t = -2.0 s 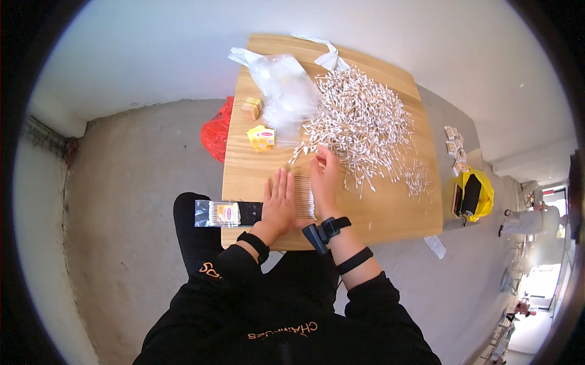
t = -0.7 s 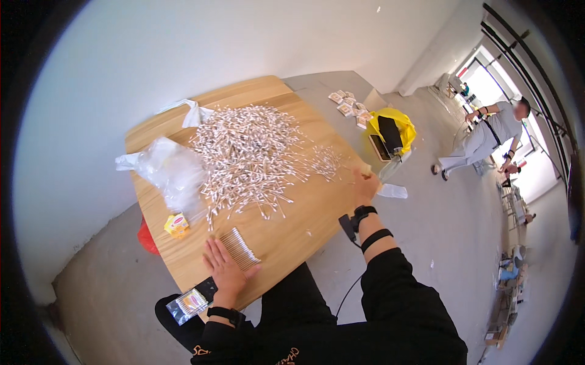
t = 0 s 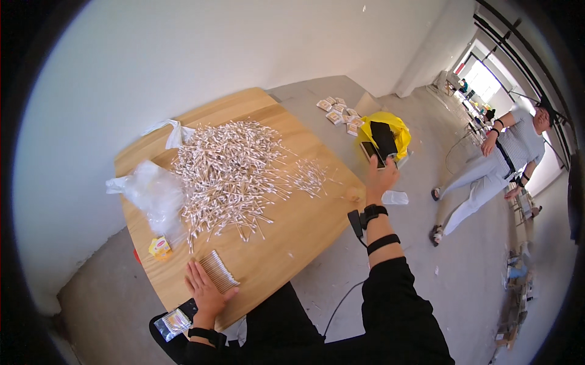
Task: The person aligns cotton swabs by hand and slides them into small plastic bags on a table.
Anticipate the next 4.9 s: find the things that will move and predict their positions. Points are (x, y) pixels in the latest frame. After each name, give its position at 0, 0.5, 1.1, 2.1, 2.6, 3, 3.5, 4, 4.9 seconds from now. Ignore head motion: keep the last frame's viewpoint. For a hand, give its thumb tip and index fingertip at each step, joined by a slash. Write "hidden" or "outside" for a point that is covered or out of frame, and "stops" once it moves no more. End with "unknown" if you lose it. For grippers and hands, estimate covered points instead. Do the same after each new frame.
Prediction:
large clear plastic bag: (153, 192) (153, 192) (153, 192) (153, 192) (152, 189) (153, 187) (165, 193) (168, 190) (169, 195)
left hand: (239, 291)/(195, 264) (231, 295)/(186, 270) (243, 298)/(200, 273) (206, 271)/(181, 254) (164, 205)/(160, 202) (166, 203)/(163, 204) (142, 189)/(134, 187) (143, 188)/(146, 187) (135, 182)/(138, 190)
right hand: (372, 159)/(387, 158) (261, 242)/(258, 240) (230, 262)/(227, 249) (189, 220)/(188, 217) (181, 204)/(174, 200) (157, 193)/(153, 179) (156, 186)/(164, 181) (147, 185)/(153, 176) (153, 192)/(159, 187)

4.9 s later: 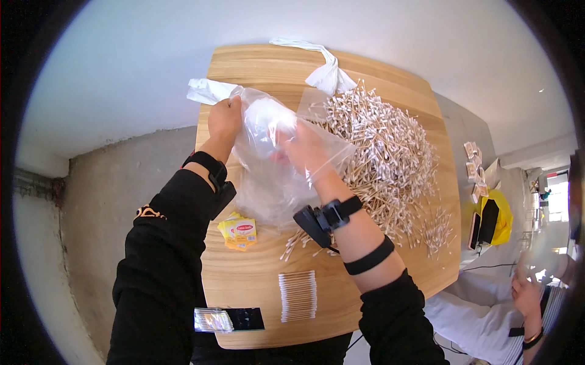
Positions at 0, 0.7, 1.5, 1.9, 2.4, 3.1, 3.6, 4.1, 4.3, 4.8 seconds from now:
large clear plastic bag: (283, 146) (280, 146) (299, 153) (299, 153) (299, 153) (299, 153) (299, 153) (297, 152) (295, 154) (284, 158)
stack of small clear bags: (271, 123) (350, 161) (505, 243) (510, 246) (538, 221) hidden hidden hidden hidden hidden
stack of small clear bags: hidden hidden (317, 237) (317, 237) (317, 237) (411, 236) (481, 220) (425, 231) (374, 238) (337, 243)
left hand: (238, 97)/(236, 107) (239, 100)/(237, 111) (209, 128)/(192, 107) (198, 186)/(187, 154) (308, 244)/(287, 223) (307, 265)/(297, 245) (330, 244)/(335, 208) (308, 204)/(305, 197) (296, 199)/(290, 195) (323, 247)/(328, 233)
right hand: (267, 136)/(277, 129) (348, 171)/(345, 163) (485, 246)/(488, 243) (497, 257)/(498, 255) (385, 247)/(381, 244) (414, 246)/(413, 230) (481, 228)/(480, 217) (433, 239)/(426, 224) (388, 245)/(377, 227) (341, 248)/(336, 216)

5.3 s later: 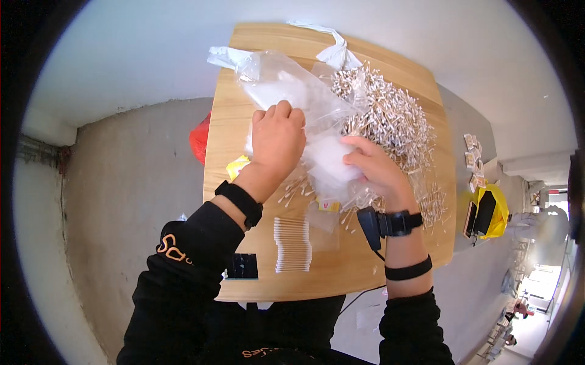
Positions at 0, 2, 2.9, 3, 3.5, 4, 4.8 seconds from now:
large clear plastic bag: (291, 91) (270, 79) (276, 80) stops
crumpled clear plastic wrapper: (365, 174) (365, 174) (365, 174) (365, 174) (360, 153) (313, 104) (313, 104)
left hand: (300, 132)/(299, 117) (229, 70)/(224, 67) (272, 134)/(292, 101) (250, 131)/(277, 108) (201, 161)/(212, 120) (257, 287)/(258, 261) (309, 288)/(295, 249)
right hand: (347, 157)/(346, 140) (323, 157)/(321, 141) (375, 209)/(386, 193) (377, 210)/(395, 196) (371, 184)/(374, 177) (365, 181)/(373, 167) (326, 239)/(333, 227)

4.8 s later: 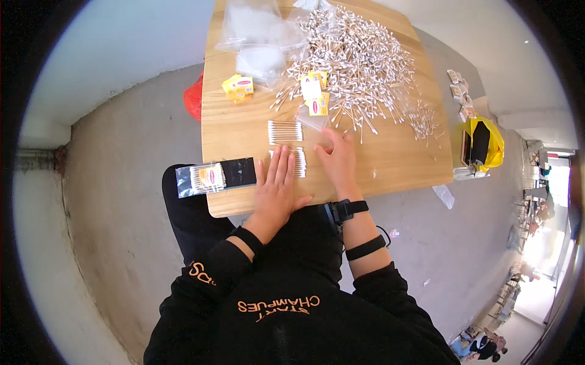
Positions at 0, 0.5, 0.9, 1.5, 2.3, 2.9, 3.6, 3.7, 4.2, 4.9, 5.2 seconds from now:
row of aligned cotton swabs: (291, 162) (289, 169) (289, 171) (286, 171) (281, 171) (251, 167) (240, 170) (238, 169) (235, 171) (222, 173) (226, 171)
right hand: (320, 146)/(324, 133) (315, 144)/(317, 136) (305, 141)/(308, 135) (318, 142)/(324, 138) (303, 150)/(294, 140) (276, 142)/(273, 132) (252, 143)/(252, 129) (252, 143)/(248, 128) (250, 144)/(247, 130) (231, 147)/(229, 132) (242, 149)/(242, 140)

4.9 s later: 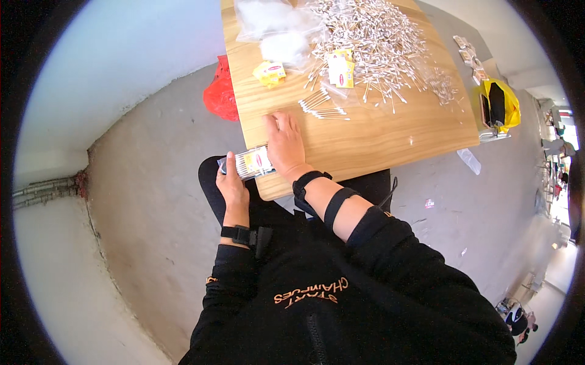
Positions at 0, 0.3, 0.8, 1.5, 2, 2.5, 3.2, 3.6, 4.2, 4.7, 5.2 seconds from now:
small bunch of cotton swabs: (318, 104) (318, 104) (318, 104) (329, 104) (336, 136) (339, 148) (345, 152) (345, 152) (345, 152) (335, 147) (330, 143)
single cotton swab: hidden hidden hidden hidden (381, 95) (379, 107) hidden hidden hidden hidden hidden
left hand: (230, 154)/(235, 156) (227, 153)/(235, 156) (231, 151)/(236, 154) (345, 120)/(309, 90) (343, 170)/(326, 128) (347, 179)/(335, 137) (338, 181)/(350, 143) (338, 181)/(349, 141) (337, 170)/(344, 140) (340, 185)/(327, 135) (338, 185)/(326, 130)
right hand: (272, 132)/(267, 117) (285, 131)/(283, 123) (262, 139)/(264, 125) (358, 130)/(355, 124) (372, 124)/(376, 113) (382, 116)/(385, 114) (390, 111)/(393, 108) (351, 132)/(349, 130) (335, 123)/(335, 119) (367, 125)/(358, 116) (360, 121)/(347, 112)

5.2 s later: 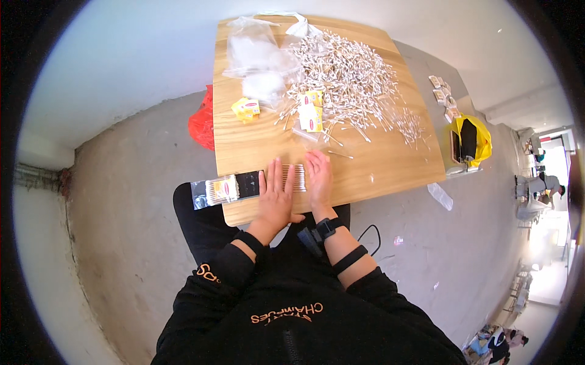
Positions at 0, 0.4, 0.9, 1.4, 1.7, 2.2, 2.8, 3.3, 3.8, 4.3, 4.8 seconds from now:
small bunch of cotton swabs: (292, 178) (294, 182) (293, 182) (291, 182) (265, 182) (255, 181) (252, 184) (245, 185) (237, 188) hidden hidden
left hand: (301, 217)/(291, 166) (301, 219)/(287, 170) (296, 218)/(290, 173) (300, 218)/(285, 172) (269, 196)/(262, 170) (283, 214)/(254, 174) (205, 177)/(211, 182) (205, 179)/(212, 182) stops
right hand: (323, 158)/(312, 150) (320, 159)/(309, 150) (301, 167)/(304, 164) (308, 161)/(302, 153) (273, 161)/(270, 153) (264, 163)/(262, 147) (263, 162)/(261, 148) (254, 164)/(251, 149) (242, 165)/(244, 152) (239, 168)/(244, 157) (236, 168)/(236, 159)

